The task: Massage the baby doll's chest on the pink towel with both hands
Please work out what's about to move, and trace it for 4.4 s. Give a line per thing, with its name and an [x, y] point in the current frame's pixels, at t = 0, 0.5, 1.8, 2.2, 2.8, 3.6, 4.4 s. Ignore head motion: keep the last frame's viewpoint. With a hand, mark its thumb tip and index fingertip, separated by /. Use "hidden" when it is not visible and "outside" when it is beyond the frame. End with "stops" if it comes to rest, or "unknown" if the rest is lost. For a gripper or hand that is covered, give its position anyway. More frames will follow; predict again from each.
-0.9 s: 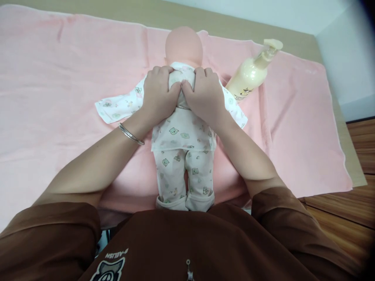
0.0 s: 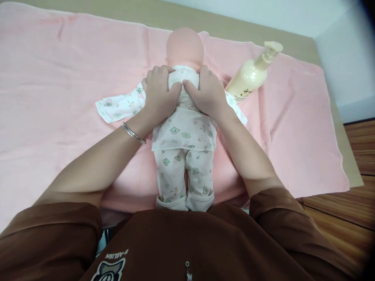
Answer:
left hand: [175, 85]/[176, 76] [189, 89]/[185, 85] unknown
right hand: [185, 79]/[194, 81] [186, 80]/[196, 82] [186, 89]/[191, 77] unknown

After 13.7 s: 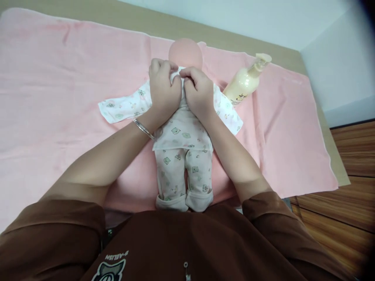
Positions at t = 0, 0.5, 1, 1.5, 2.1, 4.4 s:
left hand: [171, 83]/[177, 73] [179, 82]/[177, 80] [180, 83]/[178, 82] [181, 79]/[178, 84] [195, 97]/[178, 98] [182, 89]/[181, 81]
right hand: [188, 80]/[176, 79] [184, 100]/[185, 80] [183, 102]/[186, 80] [184, 94]/[185, 76] [190, 83]/[191, 83] [187, 84]/[195, 90]

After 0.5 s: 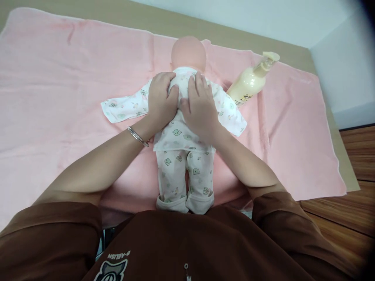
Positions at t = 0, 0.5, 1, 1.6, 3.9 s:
left hand: [182, 81]/[180, 79] [183, 83]/[181, 82] [184, 79]/[181, 84] [198, 97]/[181, 98] [185, 88]/[184, 80]
right hand: [186, 100]/[188, 79] [186, 102]/[189, 80] [187, 94]/[188, 75] [193, 83]/[195, 83] [190, 83]/[198, 89]

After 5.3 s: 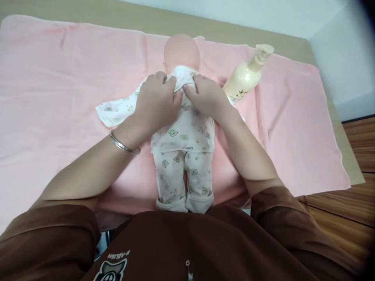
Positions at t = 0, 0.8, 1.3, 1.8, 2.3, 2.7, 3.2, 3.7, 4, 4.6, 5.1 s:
left hand: [179, 94]/[176, 94] [182, 93]/[182, 92] [181, 88]/[177, 90] [180, 85]/[175, 89] [179, 84]/[173, 79] [178, 85]/[172, 83] [174, 94]/[177, 93] [187, 94]/[183, 94] [181, 91]/[178, 95] [186, 96]/[185, 87] [185, 94]/[181, 84]
right hand: [187, 82]/[191, 92] [188, 79]/[190, 85] [186, 87]/[187, 94] [186, 89]/[189, 92] [184, 85]/[192, 88] [182, 83]/[192, 86] [185, 89]/[192, 88] [190, 88]/[185, 95] [188, 85]/[192, 76] [188, 85]/[191, 77] [187, 85]/[188, 82]

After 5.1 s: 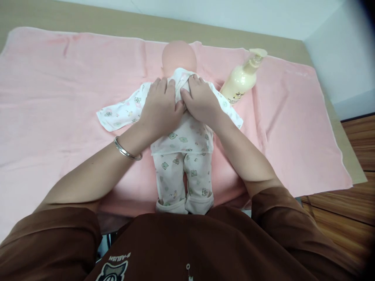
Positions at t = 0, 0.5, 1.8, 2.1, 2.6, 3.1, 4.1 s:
left hand: [183, 97]/[179, 88] [174, 85]/[173, 91] unknown
right hand: [184, 89]/[185, 86] [182, 98]/[183, 89] [181, 91]/[190, 90] [180, 92]/[190, 89] [181, 92]/[190, 88] [186, 94]/[184, 93] [186, 99]/[186, 87]

